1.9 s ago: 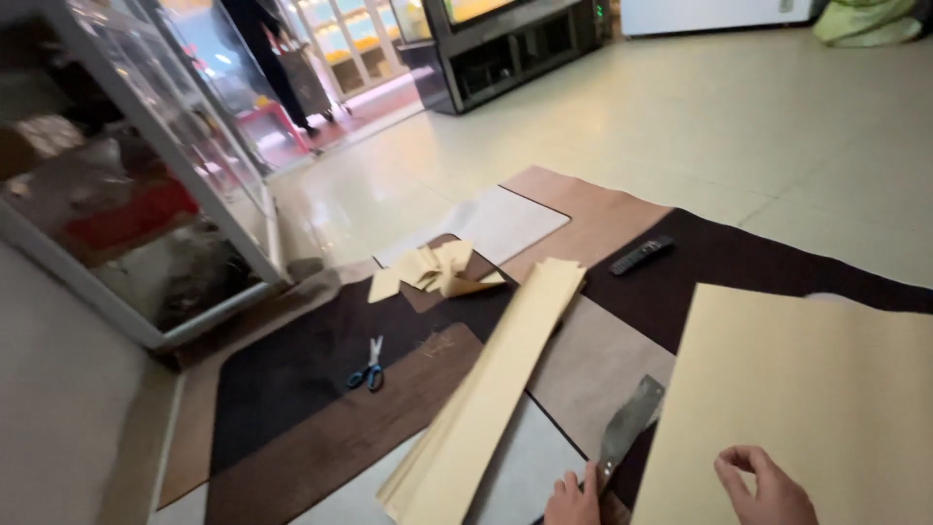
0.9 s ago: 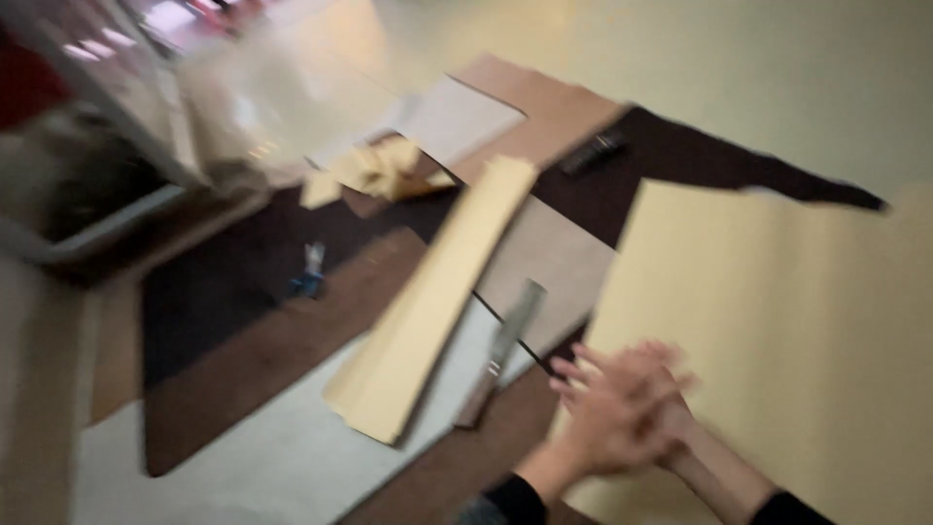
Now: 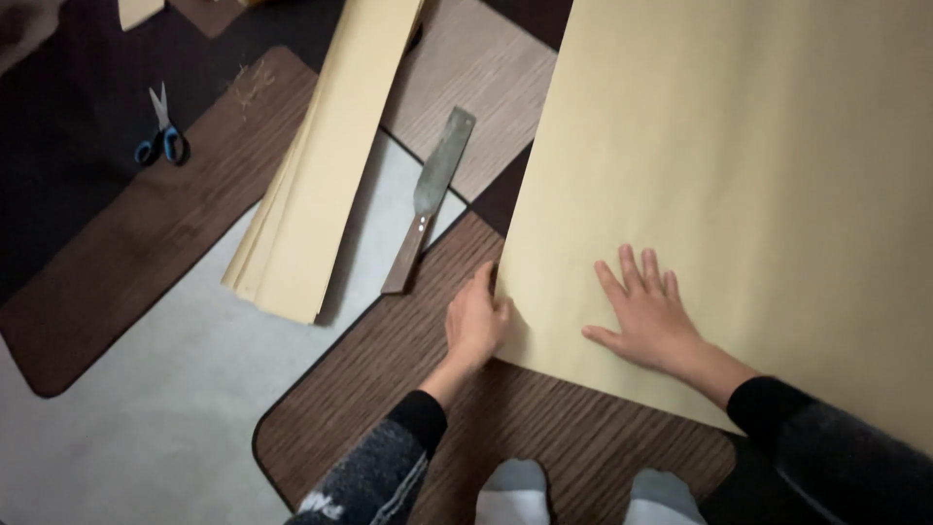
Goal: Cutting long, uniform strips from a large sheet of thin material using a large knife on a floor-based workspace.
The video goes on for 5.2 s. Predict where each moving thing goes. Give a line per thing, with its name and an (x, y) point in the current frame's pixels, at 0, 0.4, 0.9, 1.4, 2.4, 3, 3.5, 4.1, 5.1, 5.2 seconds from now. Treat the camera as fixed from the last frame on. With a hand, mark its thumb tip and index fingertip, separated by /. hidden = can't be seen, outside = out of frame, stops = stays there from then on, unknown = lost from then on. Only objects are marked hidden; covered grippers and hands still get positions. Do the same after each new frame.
large tan paper sheet: (722, 182) (685, 243) (755, 298) (790, 341) (820, 365) (812, 366) (808, 368) (803, 377) stops
left hand: (514, 312)/(481, 271) (520, 340)/(509, 284) (568, 383)/(586, 327) (559, 380)/(572, 330) (568, 398)/(586, 343) stops
right hand: (578, 331)/(599, 276) (570, 304)/(595, 293) (581, 303)/(596, 312) (608, 314)/(621, 321) (634, 327)/(650, 336) stops

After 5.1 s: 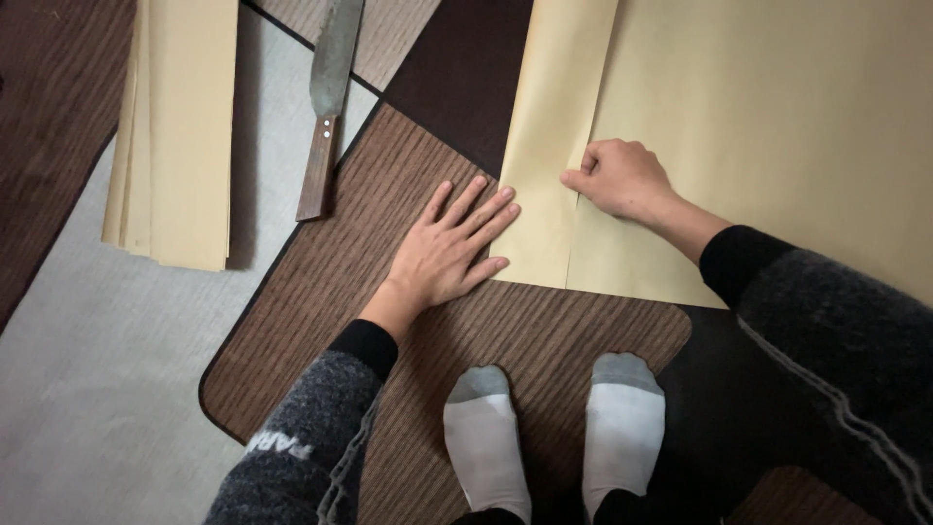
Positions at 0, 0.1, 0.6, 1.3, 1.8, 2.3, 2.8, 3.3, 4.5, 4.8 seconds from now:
large tan paper sheet: (714, 143) (715, 139) (722, 114) (701, 104) (702, 107) (703, 106) (706, 108) (693, 118) (709, 89) (690, 78)
left hand: (507, 262)/(517, 204) (507, 262)/(518, 204) (503, 261)/(512, 204) (500, 263)/(505, 210) (499, 262)/(505, 209) (499, 262)/(507, 208) (499, 259)/(506, 204) (483, 233)/(508, 192) (500, 242)/(499, 191) (494, 243)/(495, 190)
right hand: (571, 182)/(588, 187) (570, 182)/(587, 188) (567, 180)/(587, 189) (512, 235)/(491, 198) (508, 224)/(490, 187) (505, 186)/(496, 153) (509, 167)/(497, 132) (514, 170)/(499, 136) (503, 183)/(483, 153) (501, 153)/(484, 125)

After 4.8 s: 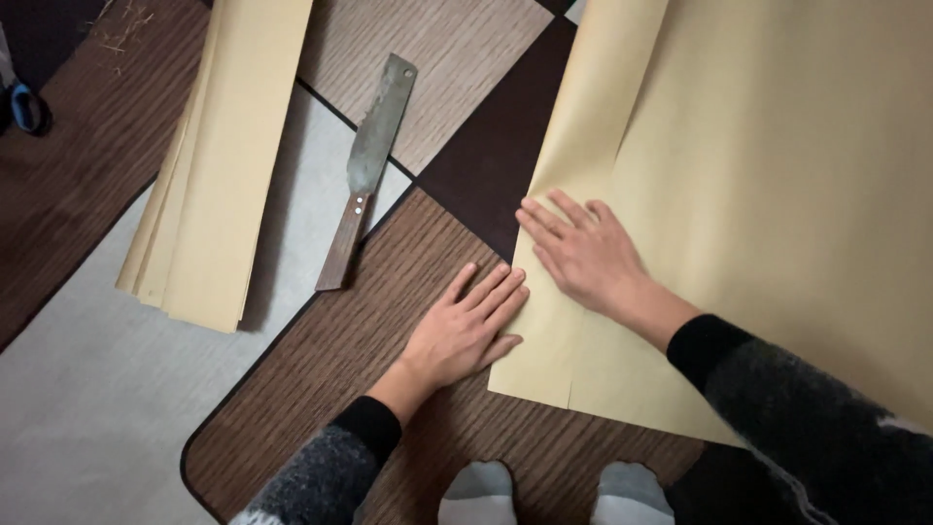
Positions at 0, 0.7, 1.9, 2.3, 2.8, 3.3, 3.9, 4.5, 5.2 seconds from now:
large tan paper sheet: (729, 207) (729, 214) (743, 178) (741, 190) (731, 171) (738, 160) (744, 150) (748, 139) (753, 139)
left hand: (520, 337)/(527, 285) (504, 333)/(516, 283) (537, 213)/(540, 169) (538, 216)/(544, 164) (537, 212)/(545, 161) (535, 212)/(537, 164) (537, 206)/(542, 157) stops
right hand: (535, 247)/(520, 217) (532, 252)/(519, 215) (545, 142)/(541, 106) (551, 130)/(547, 92) (555, 78)/(563, 44) (523, 129)/(549, 83) (540, 66)/(570, 22) outside outside

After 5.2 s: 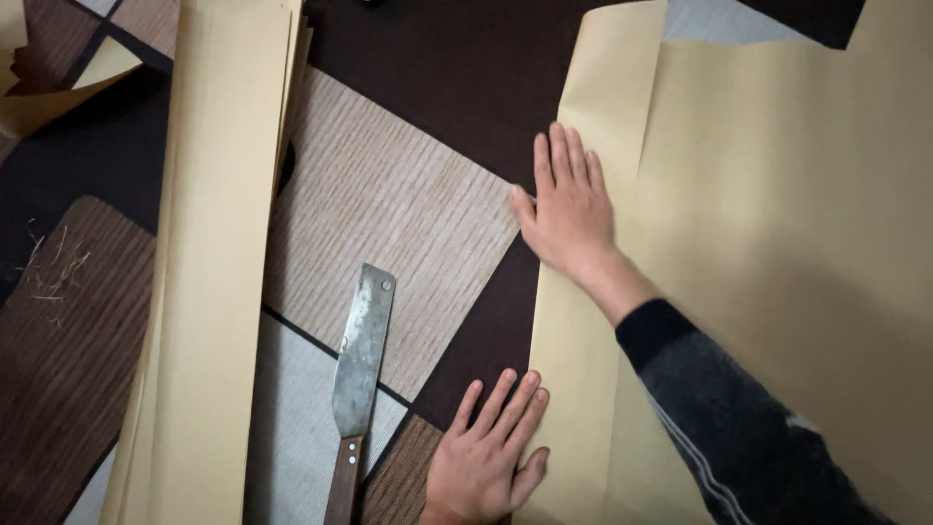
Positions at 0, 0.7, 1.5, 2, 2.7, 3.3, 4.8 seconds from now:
large knife with wooden handle: (354, 404) (354, 404) (354, 404) (354, 404) (354, 404) (354, 404) (382, 520)
large tan paper sheet: (744, 284) (746, 272) (754, 271) (717, 349) stops
left hand: (545, 452)/(541, 387) (545, 450)/(541, 386) (542, 452)/(537, 386) (546, 470)/(542, 402) outside/(527, 486) outside outside
right hand: (515, 187)/(545, 137) (522, 120)/(552, 71) (518, 107)/(544, 63) (497, 275)/(518, 221) (527, 423)/(523, 368) (540, 480)/(552, 408) (529, 468)/(524, 417)

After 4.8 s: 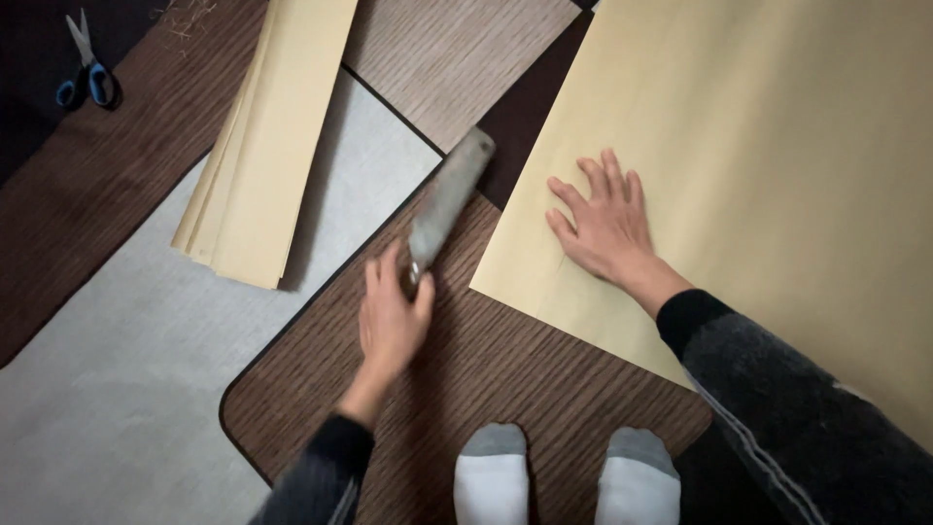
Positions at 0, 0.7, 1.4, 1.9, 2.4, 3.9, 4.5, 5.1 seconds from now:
large knife with wooden handle: (429, 238) (487, 392) (477, 368) (468, 353) (463, 358) (455, 361) (460, 344) (463, 341)
left hand: (428, 285)/(401, 246) (467, 435)/(453, 404) (472, 410)/(452, 387) (468, 395)/(445, 376) (463, 400)/(439, 381) (453, 403)/(429, 382) (458, 385)/(435, 364) (464, 383)/(441, 363)
right hand: (553, 214)/(557, 186) (552, 216)/(561, 166) stops

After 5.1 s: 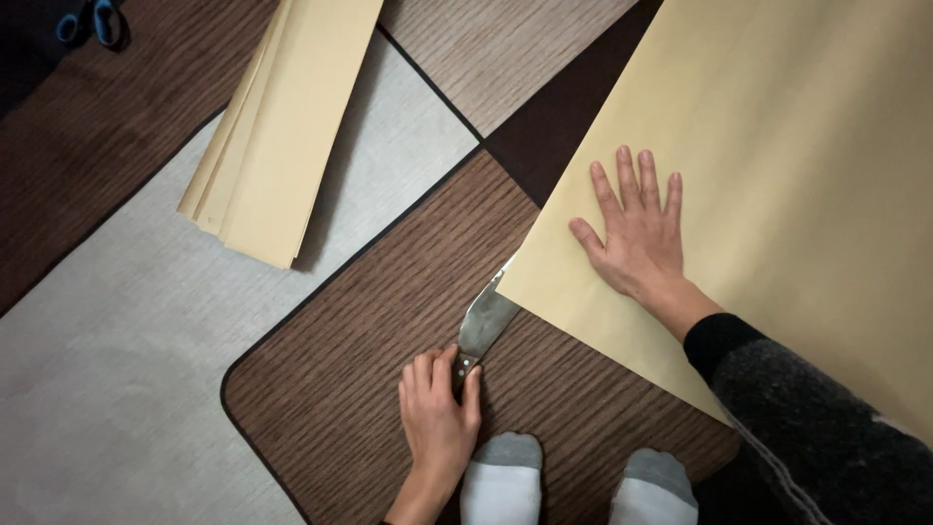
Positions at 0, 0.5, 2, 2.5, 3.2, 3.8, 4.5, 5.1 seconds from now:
large knife with wooden handle: (478, 330) (478, 336) (498, 271) (506, 245) (506, 243) (501, 245) (507, 242) (520, 216)
left hand: (476, 372)/(454, 349) (476, 378)/(454, 355) (495, 313)/(477, 288) (500, 285)/(482, 254) (570, 303)/(567, 261) (496, 279)/(469, 251) (504, 278)/(480, 252) (519, 249)/(492, 227)
right hand: (575, 222)/(601, 163) (572, 232)/(602, 171) (570, 238)/(603, 177) (568, 236)/(602, 177) (621, 115)/(646, 70) (625, 101)/(654, 54) stops

